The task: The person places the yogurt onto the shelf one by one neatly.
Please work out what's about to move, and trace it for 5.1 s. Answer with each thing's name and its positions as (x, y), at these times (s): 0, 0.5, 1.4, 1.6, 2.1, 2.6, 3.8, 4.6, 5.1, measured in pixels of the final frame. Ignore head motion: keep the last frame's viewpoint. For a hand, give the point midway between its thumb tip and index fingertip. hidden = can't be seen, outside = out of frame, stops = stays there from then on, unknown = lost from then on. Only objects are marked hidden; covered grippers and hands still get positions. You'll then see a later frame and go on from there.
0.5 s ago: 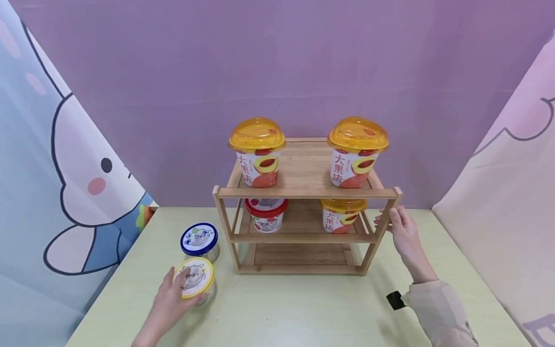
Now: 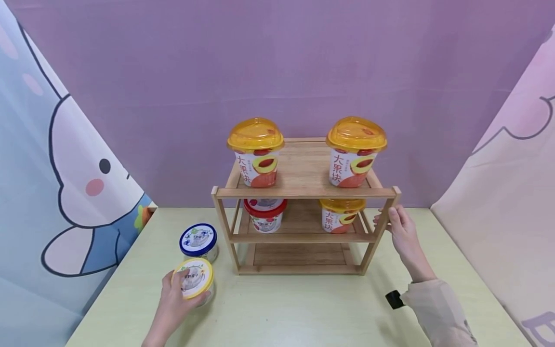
small yogurt cup with yellow-rimmed white lid: (196, 280) (196, 280) (207, 279) (213, 276) (237, 277) (263, 276) (320, 270) (332, 260) (334, 255)
left hand: (195, 284) (196, 283) (209, 281) (216, 281) (240, 282) (267, 282) (325, 274) (337, 261) (336, 254)

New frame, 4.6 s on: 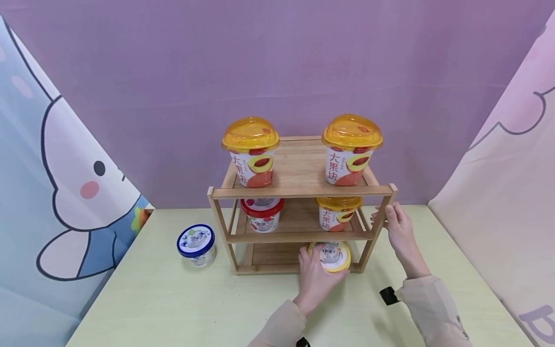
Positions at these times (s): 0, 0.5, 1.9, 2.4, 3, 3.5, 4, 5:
left hand: (335, 259) (334, 253) (335, 238) (336, 238) (337, 240) (329, 248) (319, 266) (247, 262)

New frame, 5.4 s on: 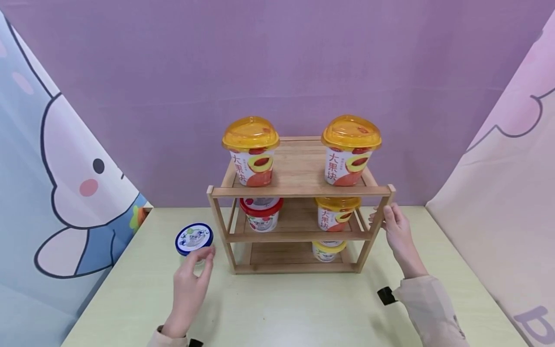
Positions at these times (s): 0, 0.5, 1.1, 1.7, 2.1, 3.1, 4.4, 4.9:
left hand: (210, 253) (190, 249) (191, 247) (192, 248) (195, 247) (205, 243) (201, 236) (200, 235)

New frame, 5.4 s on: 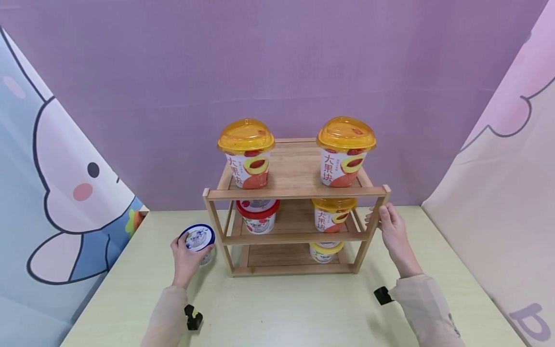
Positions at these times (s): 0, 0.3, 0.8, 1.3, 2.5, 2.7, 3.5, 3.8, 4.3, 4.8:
small yogurt cup with blue-rimmed white lid: (199, 243) (197, 244) (194, 243) (187, 247) (200, 267) (207, 269) (239, 274) (245, 274) (255, 269) (261, 263)
left hand: (197, 240) (196, 241) (193, 241) (186, 246) (201, 267) (208, 268) (240, 275) (247, 274) (256, 267) (261, 260)

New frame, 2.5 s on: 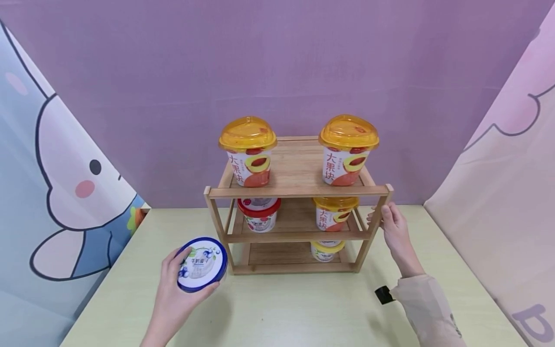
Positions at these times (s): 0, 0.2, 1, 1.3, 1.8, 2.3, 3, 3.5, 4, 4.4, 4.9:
small yogurt cup with blue-rimmed white lid: (201, 265) (208, 267) (240, 272) (246, 273) (256, 268) (262, 262) (264, 255) stops
left hand: (202, 265) (209, 267) (241, 273) (248, 273) (257, 266) (262, 258) (261, 242) (264, 238) stops

